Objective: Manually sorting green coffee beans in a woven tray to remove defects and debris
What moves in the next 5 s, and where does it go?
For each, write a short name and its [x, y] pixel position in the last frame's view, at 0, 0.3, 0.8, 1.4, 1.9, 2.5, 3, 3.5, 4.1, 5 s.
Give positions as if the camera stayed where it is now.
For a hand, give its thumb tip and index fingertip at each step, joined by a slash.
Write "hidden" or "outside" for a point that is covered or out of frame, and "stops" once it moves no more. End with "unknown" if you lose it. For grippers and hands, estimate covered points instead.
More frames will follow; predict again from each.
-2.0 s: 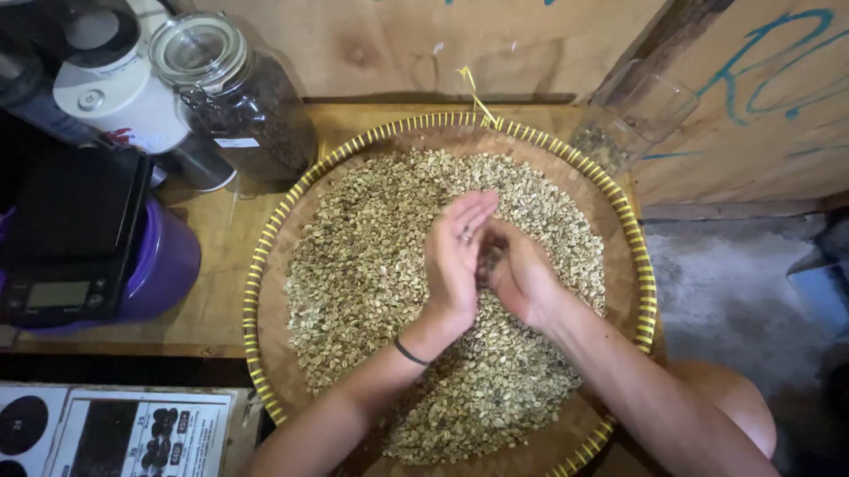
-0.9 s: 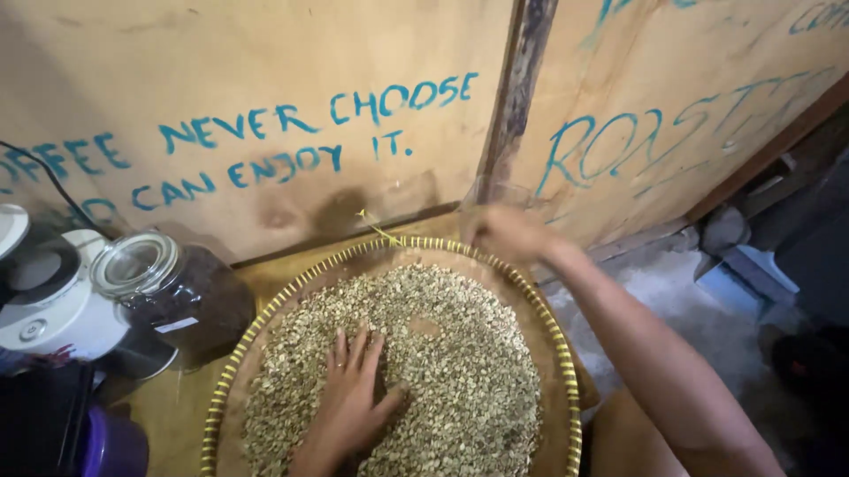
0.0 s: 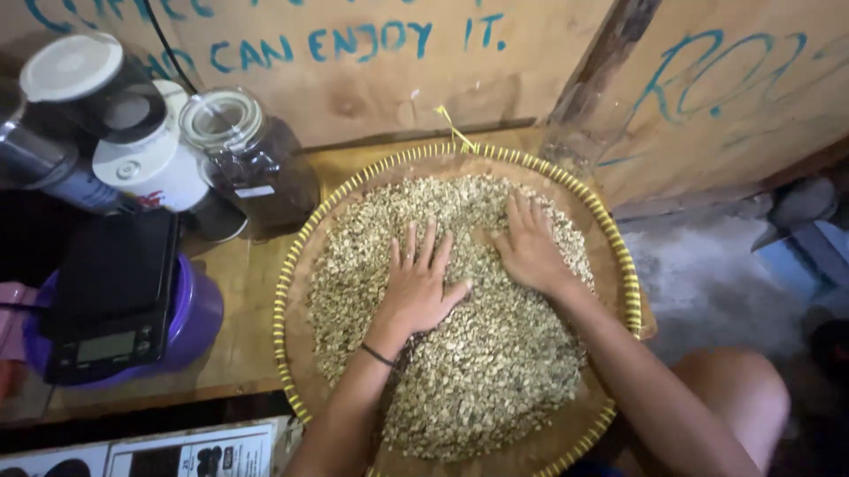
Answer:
pile of green coffee beans: [448, 315] [447, 313] [450, 303] [449, 306] [449, 312] [442, 310] [443, 297] [438, 312] [437, 297] [440, 308]
left hand: [471, 286]/[450, 236] [431, 240]/[428, 207] [441, 255]/[429, 215] [445, 271]/[451, 266] [446, 269]/[450, 256] [414, 234]/[405, 210] [406, 232]/[398, 209] [411, 258]/[406, 217] [388, 240]/[396, 222] [423, 255]/[425, 246]
right hand: [488, 235]/[506, 201] [419, 299]/[427, 247] [442, 365]/[421, 323] [485, 263]/[486, 255] [480, 266]/[478, 261] [432, 242]/[444, 198] [440, 334]/[422, 302] [454, 214]/[432, 205] [451, 310]/[431, 282] [466, 246]/[457, 239]

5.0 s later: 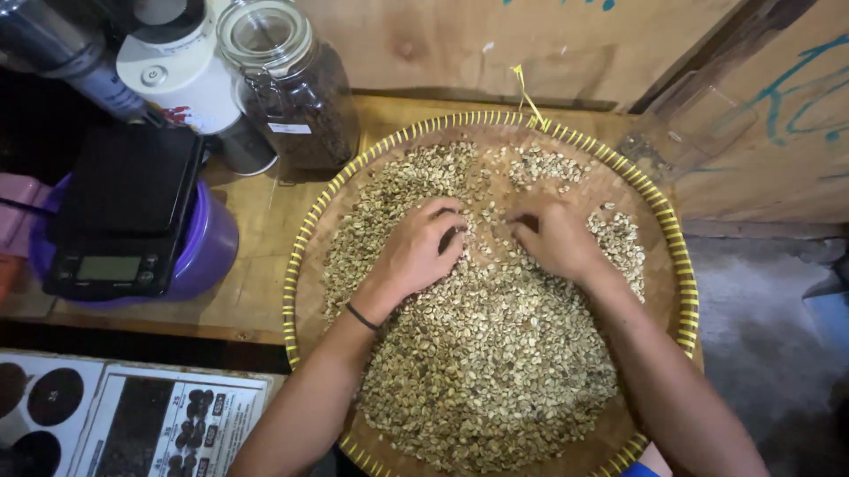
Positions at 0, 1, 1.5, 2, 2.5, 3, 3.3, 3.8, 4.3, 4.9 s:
left hand: [460, 237]/[464, 228] [543, 276]/[553, 244] [445, 239]/[446, 218] [474, 206]/[477, 202] [465, 204]/[474, 199] [465, 205]/[461, 204] [435, 206]/[447, 208] [445, 202]/[449, 197] [449, 201]/[448, 205] [430, 202]/[433, 214]
right hand: [510, 238]/[502, 227] [523, 220]/[516, 210] [497, 203]/[493, 195] [498, 208]/[497, 203] [497, 220]/[505, 216] [519, 192]/[502, 195] [488, 214]/[484, 207] [481, 214]/[488, 214] [529, 189]/[527, 176] [509, 193]/[495, 195]

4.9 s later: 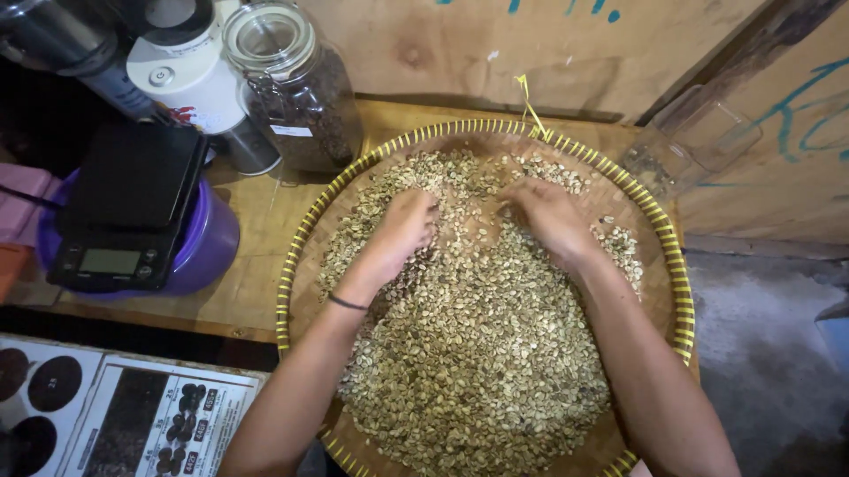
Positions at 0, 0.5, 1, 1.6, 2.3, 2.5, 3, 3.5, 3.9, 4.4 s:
left hand: [428, 204]/[431, 216] [417, 197]/[424, 206] [432, 236]/[444, 235] [441, 270]/[445, 266] [448, 242]/[452, 241] [463, 268]/[472, 264] [468, 270]/[474, 269] [458, 259]/[461, 258] [448, 229]/[455, 232] [444, 231]/[444, 238]
right hand: [507, 198]/[494, 200] [481, 207]/[477, 197] [479, 210]/[488, 205] [491, 260]/[484, 258] [485, 269]/[491, 269] [486, 270]/[492, 270] [497, 261]/[496, 257] [476, 288]/[473, 284] [493, 256]/[491, 256] [474, 289]/[476, 283]

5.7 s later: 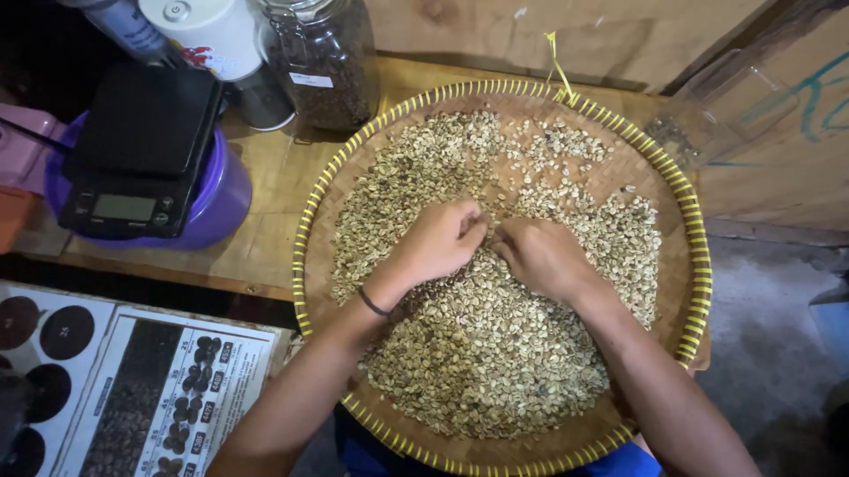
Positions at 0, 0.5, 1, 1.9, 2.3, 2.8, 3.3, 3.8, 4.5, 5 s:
left hand: [484, 228]/[484, 235] [490, 259]/[494, 257] [486, 222]/[484, 229] [484, 247]/[489, 243] [475, 241]/[480, 237] [483, 247]/[486, 246] [483, 251]/[483, 252] [457, 185]/[458, 203] [457, 207]/[466, 215] [463, 236]/[468, 236]
right hand: [501, 259]/[504, 258] [530, 206]/[523, 219] [535, 233]/[525, 232] [548, 213]/[537, 218] [502, 224]/[497, 218] [504, 232]/[506, 227] [521, 208]/[515, 209] [495, 239]/[482, 230] [480, 243]/[477, 240] [513, 203]/[510, 206]

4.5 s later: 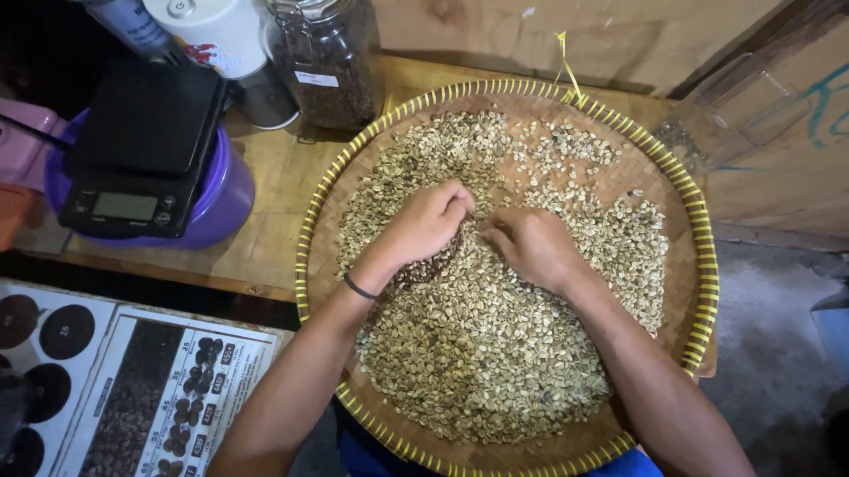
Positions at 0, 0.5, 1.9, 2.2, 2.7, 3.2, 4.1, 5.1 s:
left hand: [463, 207]/[472, 215] [468, 237]/[473, 236] [487, 249]/[487, 249] [489, 236]/[492, 232] [498, 245]/[509, 241] [512, 244]/[520, 243] [530, 233]/[526, 235] [510, 225]/[519, 225]
right hand: [486, 243]/[483, 240] [520, 203]/[517, 207] [554, 213]/[531, 224] [526, 241]/[523, 232] [524, 242]/[519, 235] [550, 219]/[546, 220] [563, 217]/[557, 206] [578, 210]/[554, 216]

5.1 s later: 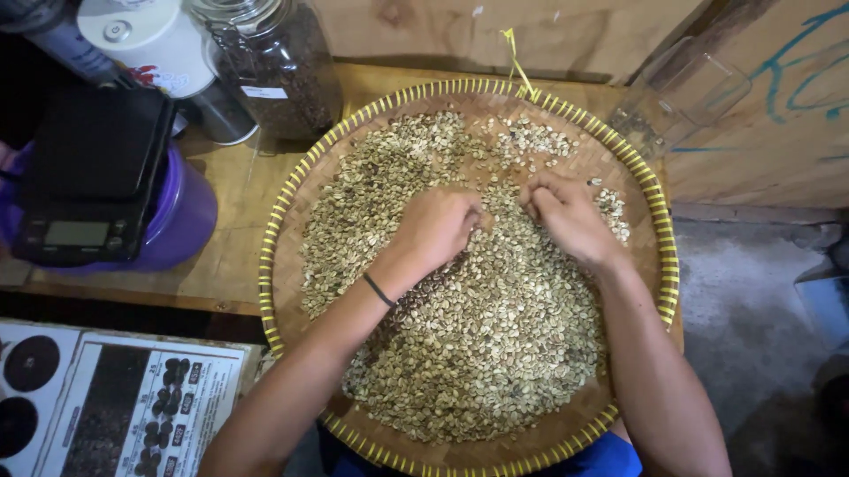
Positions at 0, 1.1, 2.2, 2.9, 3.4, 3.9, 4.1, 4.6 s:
left hand: [470, 223]/[479, 223] [496, 186]/[501, 182] [480, 234]/[461, 187] [465, 233]/[459, 190] [430, 276]/[435, 249] [425, 311]/[434, 344] [426, 377]/[440, 406] [418, 407]/[388, 425]
right hand: [534, 203]/[513, 211] [495, 167]/[472, 191] [707, 62]/[708, 49] [616, 137]/[594, 123] [494, 386]/[452, 384] [469, 252]/[447, 224] [500, 227]/[480, 199] [562, 409]/[546, 422]

